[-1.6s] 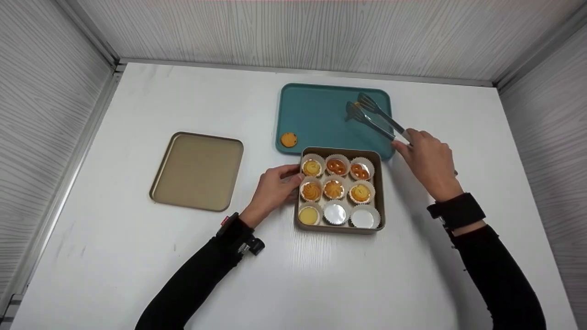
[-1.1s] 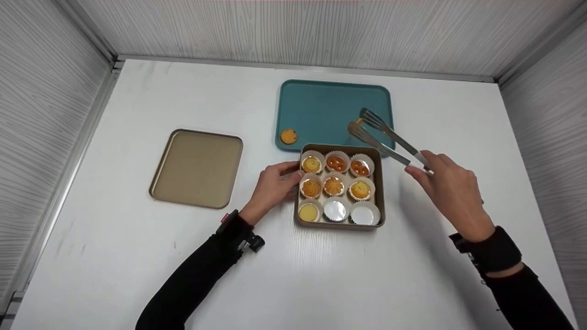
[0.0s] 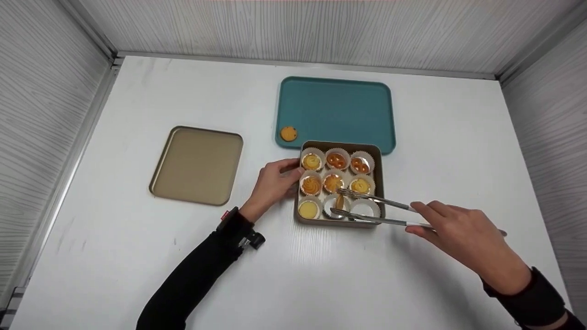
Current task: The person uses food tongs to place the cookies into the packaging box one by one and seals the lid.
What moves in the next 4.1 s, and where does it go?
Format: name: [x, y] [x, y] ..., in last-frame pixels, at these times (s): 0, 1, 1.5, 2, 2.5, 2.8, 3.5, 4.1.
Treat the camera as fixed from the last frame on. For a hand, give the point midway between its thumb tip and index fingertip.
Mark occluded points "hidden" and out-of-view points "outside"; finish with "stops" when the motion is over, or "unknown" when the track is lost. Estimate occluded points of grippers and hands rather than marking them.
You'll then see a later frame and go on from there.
metal food tongs: [405, 214] [400, 191] [378, 150] [351, 134] [338, 129] [334, 129] [343, 131] [351, 130]
round orange chip cookie: [289, 134] [289, 134] [289, 134] [289, 134] [289, 134] [286, 133] [295, 129] [303, 124]
right hand: [406, 214] [397, 190] [382, 150] [354, 132] [342, 131] [338, 133] [345, 131] [352, 129]

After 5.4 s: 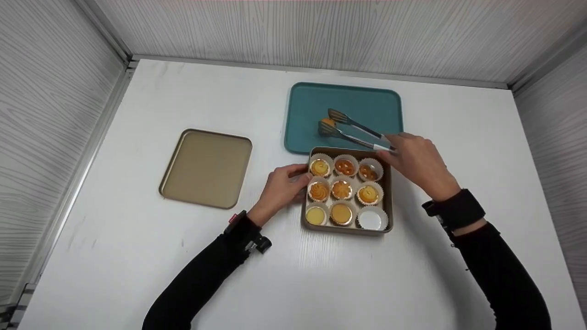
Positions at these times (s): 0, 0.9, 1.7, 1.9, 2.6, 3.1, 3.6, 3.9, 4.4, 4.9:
metal food tongs: [379, 141] [413, 173] [443, 213] [453, 218] [449, 221] [444, 218] [443, 218] [445, 210] [465, 176] [469, 179]
round orange chip cookie: [327, 124] [354, 145] [370, 192] [376, 198] [375, 214] [373, 215] stops
right hand: [376, 144] [414, 176] [446, 215] [455, 218] [452, 220] [446, 216] [445, 216] [445, 207] [462, 179] [467, 179]

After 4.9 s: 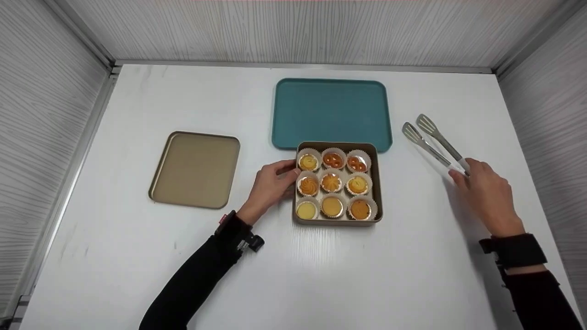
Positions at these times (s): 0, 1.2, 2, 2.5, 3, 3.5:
square gold tin lid: [194, 170] [194, 170] [194, 170] [194, 170] [199, 170] [203, 130]
left hand: [295, 162] [295, 162] [242, 145] [162, 142] [161, 159] [166, 130]
right hand: [453, 165] [448, 170] [428, 164] [408, 170] [403, 173] [389, 178]

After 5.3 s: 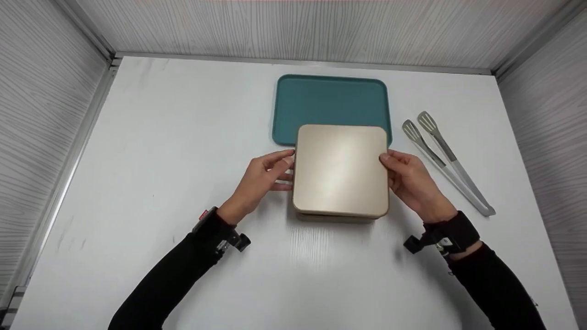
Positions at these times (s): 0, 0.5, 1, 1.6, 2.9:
left hand: [290, 151] [296, 163] [296, 168] [295, 168] [325, 158]
right hand: [373, 151] [371, 153] [372, 154] [370, 156] [352, 152]

